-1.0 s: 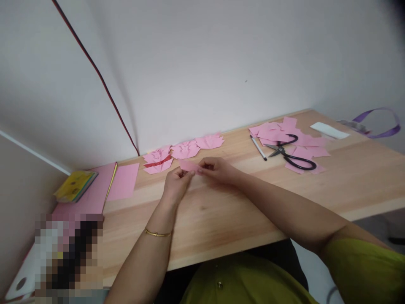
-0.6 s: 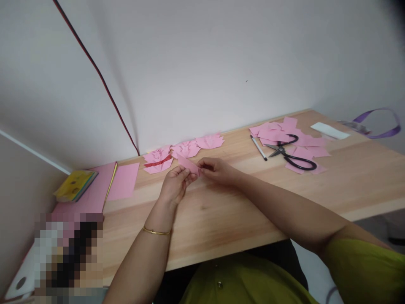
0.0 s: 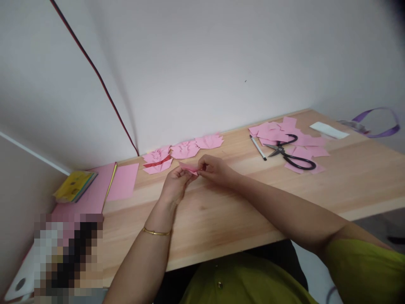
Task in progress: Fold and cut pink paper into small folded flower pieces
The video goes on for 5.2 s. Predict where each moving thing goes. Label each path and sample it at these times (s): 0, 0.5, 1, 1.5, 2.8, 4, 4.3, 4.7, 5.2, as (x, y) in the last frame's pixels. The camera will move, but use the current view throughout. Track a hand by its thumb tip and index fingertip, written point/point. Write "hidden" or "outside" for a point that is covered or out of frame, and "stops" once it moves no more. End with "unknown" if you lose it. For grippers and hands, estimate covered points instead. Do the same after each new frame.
small folded pink paper piece: (190, 170) (189, 169) (189, 170) (189, 169) (187, 171) (197, 169) (197, 168) (196, 171) (199, 173)
left hand: (195, 172)/(193, 168) (197, 172)/(194, 169) (199, 174)/(196, 170) (199, 173)/(196, 169) (195, 172)/(196, 171) (187, 165)/(192, 171) (190, 167)/(194, 171) (192, 170)/(190, 174) (199, 176)/(196, 179)
right hand: (199, 171)/(201, 171) (199, 172)/(199, 172) (198, 173)/(198, 171) (196, 172)/(198, 172) (197, 172)/(200, 173) (201, 167)/(199, 168) (204, 166)/(199, 167) (201, 163)/(199, 163) (202, 169)/(205, 173)

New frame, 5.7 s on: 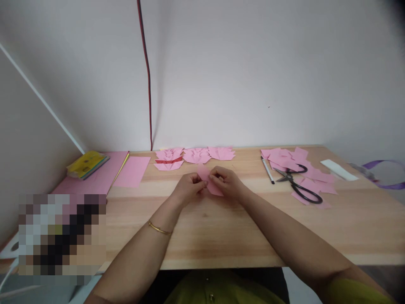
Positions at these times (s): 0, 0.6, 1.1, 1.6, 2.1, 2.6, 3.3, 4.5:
small folded pink paper piece: (208, 180) (207, 177) (202, 171) stops
left hand: (209, 183)/(206, 185) (206, 178)/(203, 178) (207, 175)/(204, 176) (207, 177)/(207, 177) (210, 177)/(208, 178) (210, 177)/(207, 180) (208, 176)/(205, 179) (209, 178)/(209, 175)
right hand: (211, 177)/(212, 180) (209, 185)/(207, 180) (210, 178)/(210, 177) (211, 174)/(212, 175) (211, 172)/(212, 176) (211, 172)/(213, 173) (210, 174)/(211, 173) (209, 176)/(210, 176)

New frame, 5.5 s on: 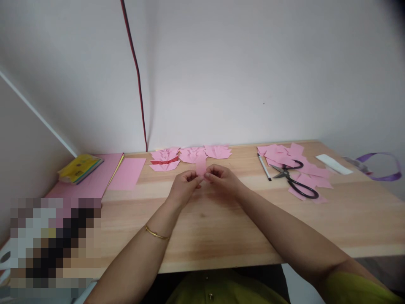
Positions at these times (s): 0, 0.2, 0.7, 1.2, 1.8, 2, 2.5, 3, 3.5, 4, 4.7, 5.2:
small folded pink paper piece: (201, 168) (200, 168) (199, 168) (200, 168) (199, 170) (198, 173) (200, 177) (201, 174) (200, 172) (200, 171) (201, 171) (203, 173)
left hand: (205, 177)/(203, 178) (205, 178)/(203, 180) (206, 177)/(203, 179) (205, 177)/(202, 180) (199, 178)/(199, 180) (200, 183)/(198, 185) (199, 187)/(200, 187) (203, 186)/(202, 187) (203, 183)/(202, 184) (206, 181)/(203, 182) (208, 182)/(204, 181) (206, 178)/(204, 183)

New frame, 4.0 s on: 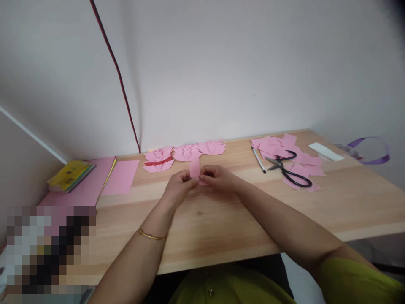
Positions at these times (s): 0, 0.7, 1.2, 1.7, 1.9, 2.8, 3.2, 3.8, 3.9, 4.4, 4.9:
small folded pink paper piece: (194, 169) (195, 169) (197, 171) (197, 171) (198, 171) (199, 173) (201, 175) (203, 180) stops
left hand: (200, 179)/(198, 180) (202, 180)/(199, 179) (200, 176)/(199, 181) (200, 176)/(199, 179) (200, 175)/(199, 180) (198, 173)/(197, 175) (200, 175)/(201, 179) (198, 175)/(199, 179) (198, 173)/(199, 180) (194, 172)/(194, 179) (194, 173)/(194, 181)
right hand: (201, 179)/(204, 182) (201, 179)/(203, 182) (200, 178)/(206, 181) (200, 176)/(204, 180) (201, 177)/(202, 180) (199, 176)/(200, 178) (199, 175)/(197, 173) (201, 180)/(203, 177) (200, 179)/(202, 177) unknown

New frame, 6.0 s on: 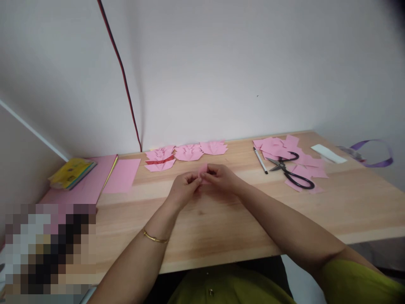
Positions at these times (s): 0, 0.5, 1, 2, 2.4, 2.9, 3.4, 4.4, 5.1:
left hand: (204, 179)/(202, 184) (199, 173)/(197, 177) (203, 177)/(199, 181) (204, 176)/(200, 180) (205, 178)/(202, 179) (204, 180)/(203, 180) stops
right hand: (202, 174)/(207, 179) (200, 175)/(199, 177) (200, 174)/(201, 178) (201, 174)/(204, 177) (201, 173)/(203, 177) (203, 172)/(206, 175) (201, 173)/(205, 176) (201, 176)/(204, 180) (199, 181)/(207, 185)

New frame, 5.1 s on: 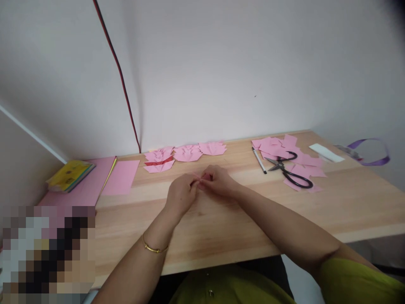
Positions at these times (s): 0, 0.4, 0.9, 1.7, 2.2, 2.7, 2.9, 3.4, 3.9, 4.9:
left hand: (197, 182)/(203, 183) (204, 191)/(203, 193) (209, 202)/(205, 196) (213, 204)/(206, 192) (210, 206)/(207, 198) (210, 206)/(208, 204) (211, 203)/(209, 203) (215, 204)/(206, 199) stops
right hand: (198, 181)/(206, 186) (198, 180)/(205, 183) (201, 181)/(205, 175) (201, 181)/(203, 174) (196, 183)/(202, 184) (192, 173)/(197, 173) (203, 175)/(208, 177) (212, 179)/(213, 180) (210, 181)/(213, 178) (208, 184)/(210, 174)

